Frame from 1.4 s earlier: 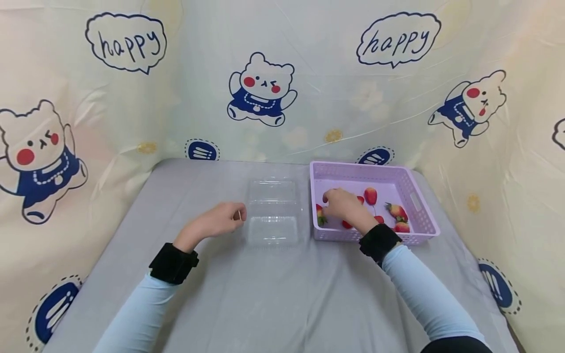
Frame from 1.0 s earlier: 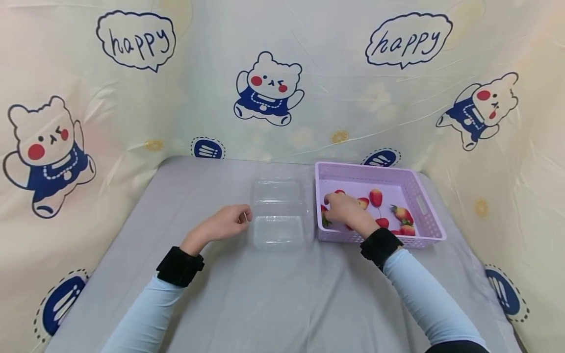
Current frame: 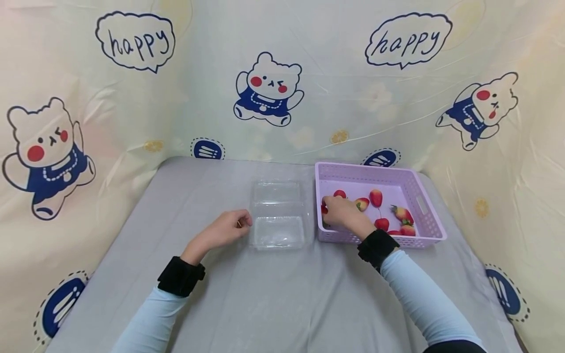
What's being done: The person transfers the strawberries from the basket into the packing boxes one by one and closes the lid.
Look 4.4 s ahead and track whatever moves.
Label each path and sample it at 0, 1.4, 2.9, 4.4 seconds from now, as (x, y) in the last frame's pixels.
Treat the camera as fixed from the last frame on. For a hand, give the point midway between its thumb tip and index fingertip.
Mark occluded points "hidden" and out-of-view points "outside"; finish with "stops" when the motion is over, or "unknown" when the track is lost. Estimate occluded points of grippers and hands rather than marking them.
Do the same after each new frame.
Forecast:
red and yellow strawberry: (324, 211) (326, 210) (322, 198) (276, 218)
right hand: (314, 213) (317, 211) (312, 201) (269, 223)

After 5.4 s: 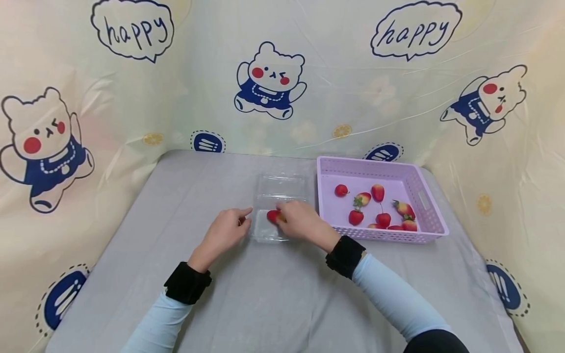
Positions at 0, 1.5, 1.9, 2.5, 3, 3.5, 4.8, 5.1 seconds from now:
right hand: (269, 219) (261, 222) (261, 221) (271, 208) (296, 201) (325, 204) (346, 217) (347, 217)

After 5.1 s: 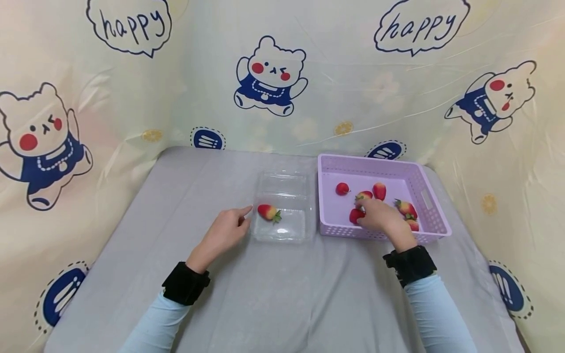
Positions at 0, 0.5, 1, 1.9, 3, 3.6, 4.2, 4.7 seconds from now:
red strawberry with green leaves: (357, 216) (354, 217) (354, 218) (352, 215) (344, 201) (334, 197) (310, 202) (298, 209)
right hand: (348, 216) (345, 215) (344, 217) (343, 213) (335, 199) (325, 195) (300, 201) (289, 209)

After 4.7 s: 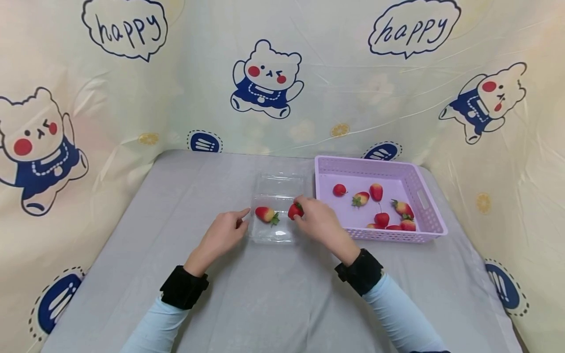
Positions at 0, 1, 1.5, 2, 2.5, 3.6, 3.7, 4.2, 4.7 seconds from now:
red strawberry with green leaves: (296, 211) (288, 217) (286, 219) (284, 218) stops
right hand: (287, 211) (282, 220) (280, 222) (276, 224) (276, 226) (275, 225) (275, 224) (273, 219) (277, 213)

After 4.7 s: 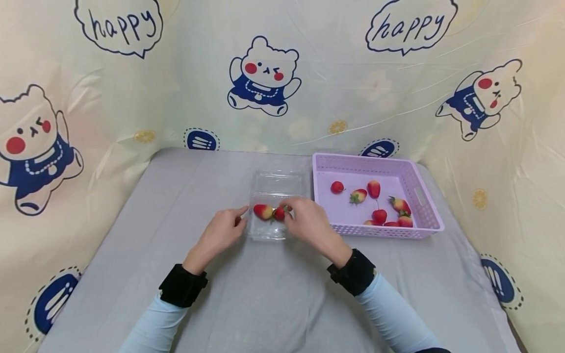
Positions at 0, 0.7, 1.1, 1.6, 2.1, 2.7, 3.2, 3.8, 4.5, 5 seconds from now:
red strawberry with thin stem: (379, 217) (379, 217) (379, 217) hidden hidden hidden (376, 216) (371, 215) stops
right hand: (275, 211) (295, 205) (314, 203) (336, 203) (355, 203) (365, 210) (373, 214) (364, 213) stops

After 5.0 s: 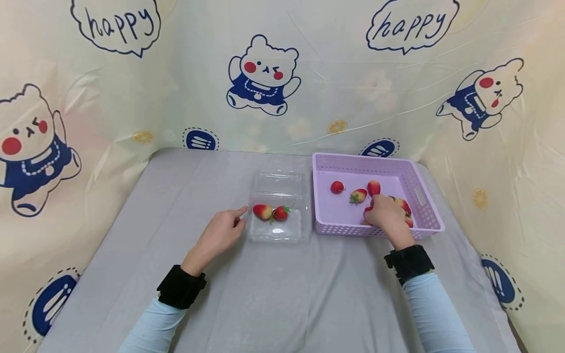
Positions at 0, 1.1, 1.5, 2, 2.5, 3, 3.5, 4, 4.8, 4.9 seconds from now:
red strawberry with thin stem: (368, 212) (363, 202) (360, 200) (354, 199) (349, 198) (336, 200) (329, 203) (318, 204) (302, 208) (301, 208)
right hand: (360, 213) (353, 206) (351, 199) (345, 198) (339, 198) (326, 199) (319, 202) (307, 205) (293, 210) (291, 210)

